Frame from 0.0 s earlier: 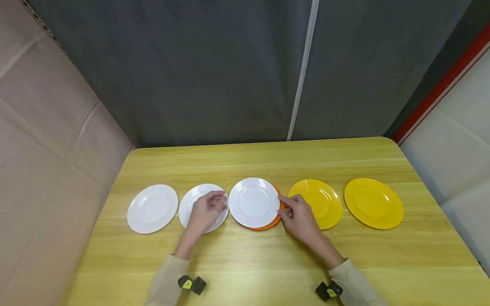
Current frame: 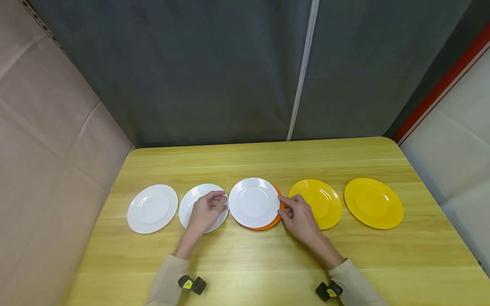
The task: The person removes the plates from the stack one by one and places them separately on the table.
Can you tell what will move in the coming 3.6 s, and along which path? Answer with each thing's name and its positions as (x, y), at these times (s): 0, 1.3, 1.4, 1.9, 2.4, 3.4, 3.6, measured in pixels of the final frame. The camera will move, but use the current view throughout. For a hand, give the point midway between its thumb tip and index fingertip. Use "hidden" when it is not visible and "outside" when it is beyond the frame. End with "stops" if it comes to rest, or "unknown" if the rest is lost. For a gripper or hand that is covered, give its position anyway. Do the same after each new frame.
white plate: (254, 202) (251, 204) (251, 204) (247, 204) (242, 209) (227, 221) (225, 224)
left hand: (225, 198) (228, 201) (228, 201) (224, 200) (218, 202) (206, 206) (205, 207)

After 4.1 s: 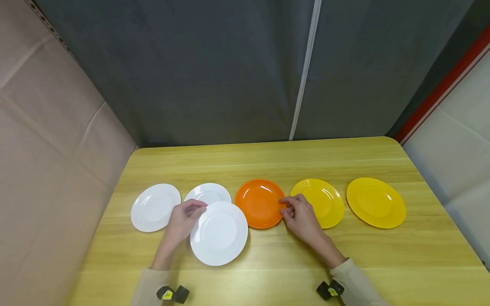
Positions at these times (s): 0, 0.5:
white plate: (219, 233) (213, 243)

